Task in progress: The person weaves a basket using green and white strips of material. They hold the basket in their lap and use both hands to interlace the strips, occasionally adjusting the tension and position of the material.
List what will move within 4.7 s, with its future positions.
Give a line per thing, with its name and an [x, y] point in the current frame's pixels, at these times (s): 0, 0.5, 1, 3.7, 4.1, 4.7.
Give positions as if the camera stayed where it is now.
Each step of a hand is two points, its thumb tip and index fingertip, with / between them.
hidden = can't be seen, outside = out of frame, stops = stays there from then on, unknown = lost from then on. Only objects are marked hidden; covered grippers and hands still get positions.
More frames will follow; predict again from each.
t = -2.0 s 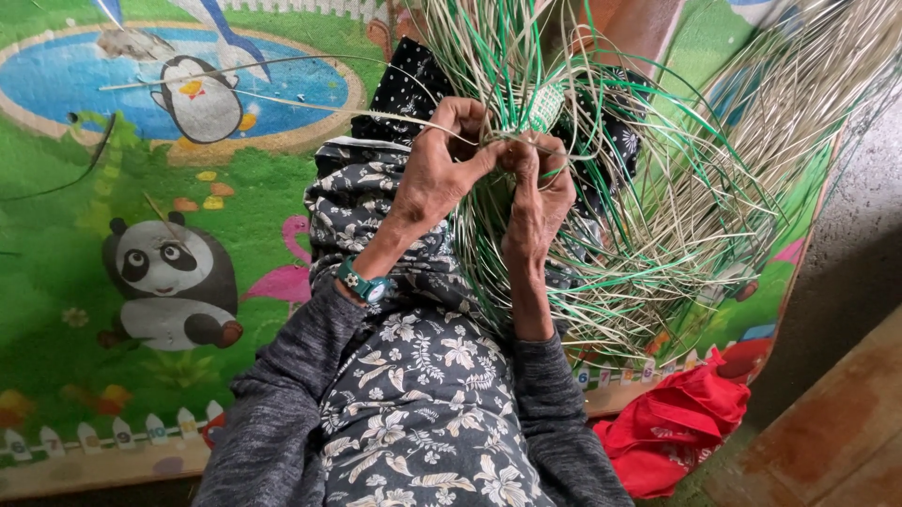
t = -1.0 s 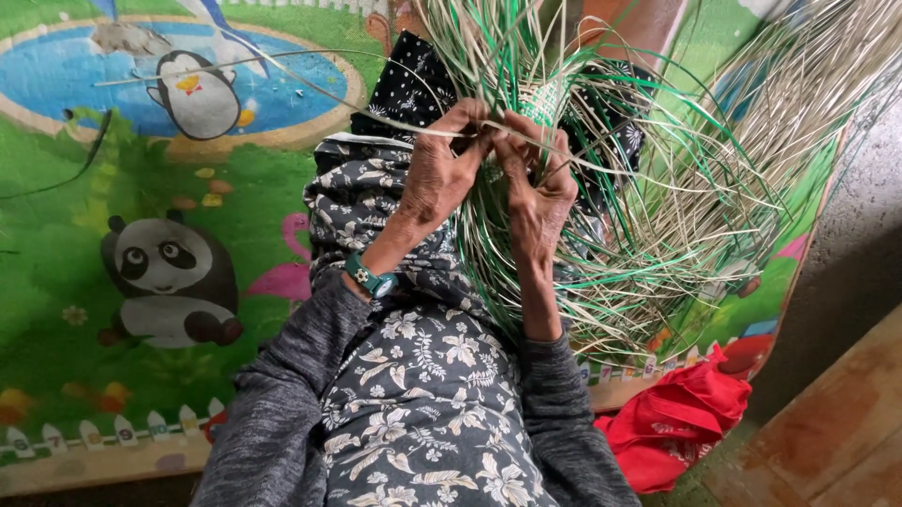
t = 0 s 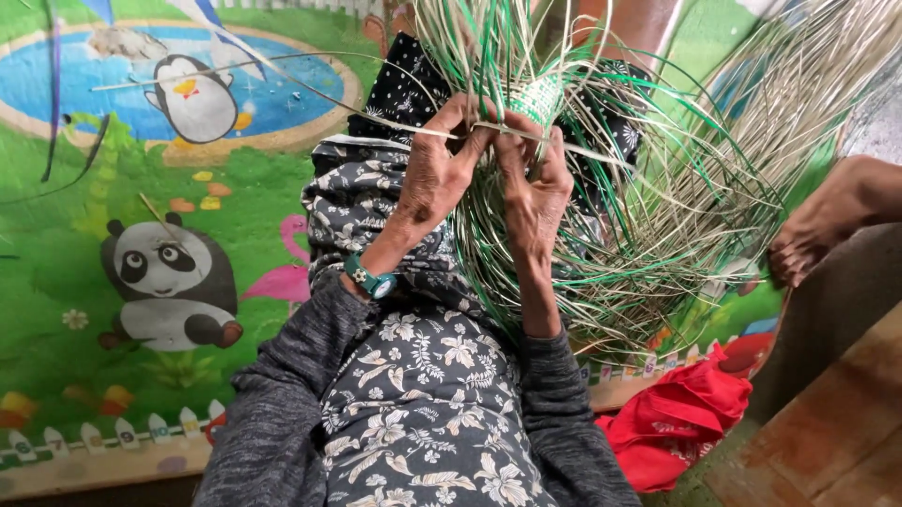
green and white woven basket: [530, 107] [530, 113] [528, 107] [531, 125] stops
left hand: [498, 127]/[497, 115] [507, 131]/[498, 123] [505, 132]/[506, 120] [498, 114]/[496, 115] [344, 3]/[366, 12] [488, 157]/[485, 158]
right hand: [502, 138]/[502, 119] [514, 152]/[524, 150] [500, 146]/[512, 122] [451, 236]/[514, 168] [456, 232]/[497, 178] [481, 188]/[496, 178]

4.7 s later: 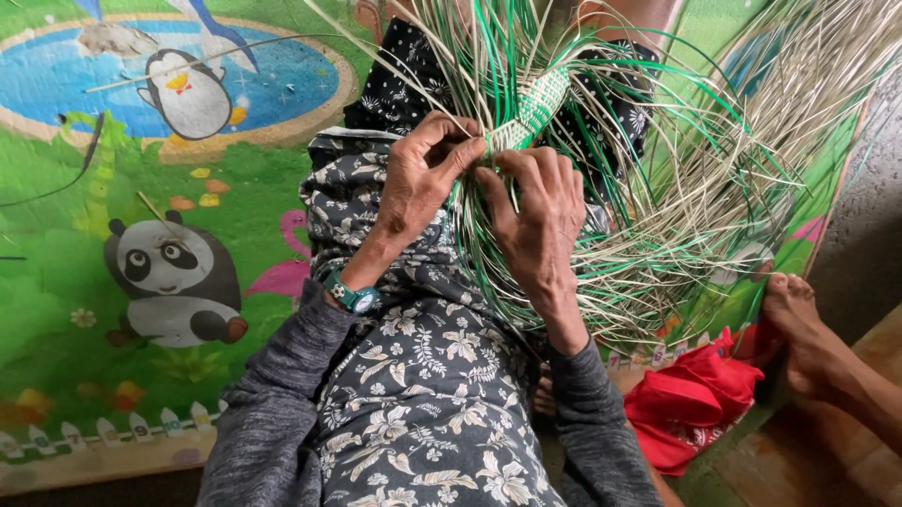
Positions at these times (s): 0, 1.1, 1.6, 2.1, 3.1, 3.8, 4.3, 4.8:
left hand: [484, 141]/[482, 143] [487, 145]/[491, 136] [499, 141]/[499, 142] [492, 158]/[481, 150] [496, 160]/[486, 147] [502, 153]/[497, 156] [484, 126]/[489, 151] [494, 146]/[500, 144]
right hand: [479, 174]/[495, 163] [523, 154]/[519, 136] [527, 144]/[526, 146] [611, 54]/outside [526, 187]/[555, 154] unknown

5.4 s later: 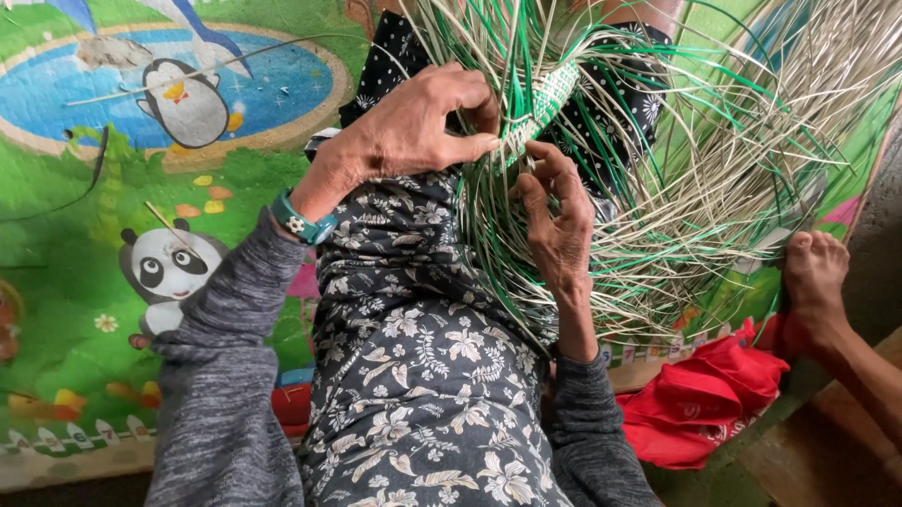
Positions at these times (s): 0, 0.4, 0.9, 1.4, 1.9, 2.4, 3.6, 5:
left hand: [498, 143]/[486, 140] [492, 132]/[480, 129] [486, 133]/[475, 134] [469, 130]/[459, 130] [495, 145]/[479, 138] [509, 149]/[503, 143] [504, 149]/[506, 141] [511, 141]/[504, 143]
right hand: [527, 176]/[528, 147] [509, 180]/[534, 157] [453, 166]/[453, 159] [737, 202]/[727, 207] [689, 149]/[696, 130] [515, 151]/[521, 112] [503, 159]/[502, 132] [463, 187]/[459, 176]

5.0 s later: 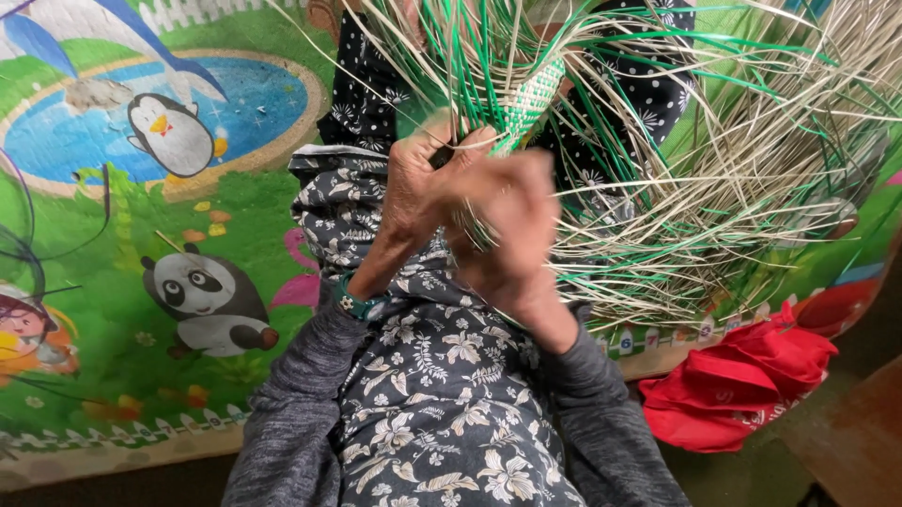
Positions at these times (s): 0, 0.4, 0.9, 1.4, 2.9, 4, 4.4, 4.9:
green and white woven basket: [521, 104] [532, 103] [528, 95] [529, 86] [520, 86] [516, 99] [507, 86] [510, 87]
left hand: [503, 134]/[497, 136] [508, 161]/[499, 131] [494, 136]/[500, 124] [498, 134]/[500, 121] [499, 146]/[479, 125] [402, 174]/[353, 112] [324, 240]/[305, 196] [442, 129]/[440, 135]
right hand: [441, 203]/[436, 189] [329, 249]/[308, 240] [481, 177]/[469, 163] [510, 126]/[506, 118] [491, 83]/[505, 65] [435, 234]/[495, 152] [426, 219]/[496, 127] [450, 214]/[514, 132]

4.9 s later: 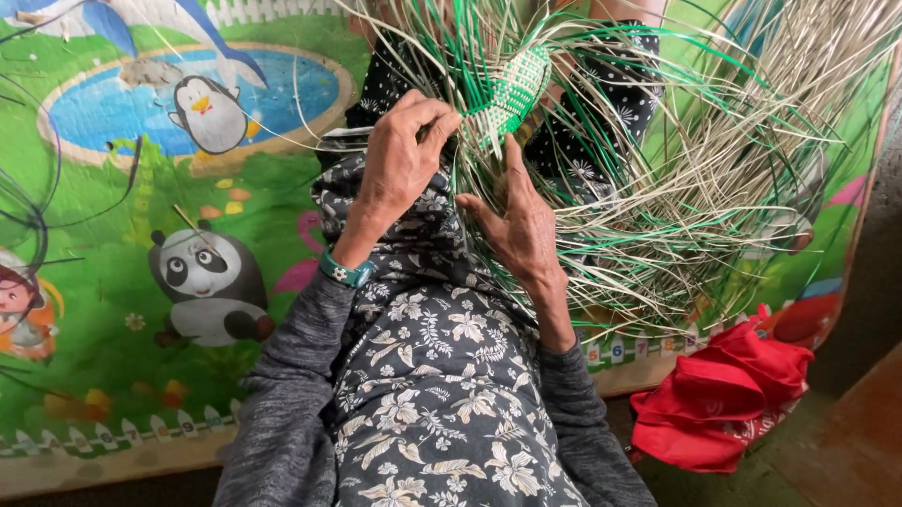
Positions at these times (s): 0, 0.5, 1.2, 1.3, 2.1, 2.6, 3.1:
left hand: [460, 120]/[456, 128] [469, 127]/[473, 123] [472, 133]/[471, 132] [468, 133]/[469, 132] [463, 137]/[468, 138] [468, 141]/[472, 144] [470, 134]/[464, 128]
right hand: [459, 201]/[514, 134] [506, 218]/[540, 162] [475, 139]/[473, 132] [463, 119]/[469, 116] [484, 160]/[482, 163] [473, 152]/[478, 166] [469, 157]/[476, 163]

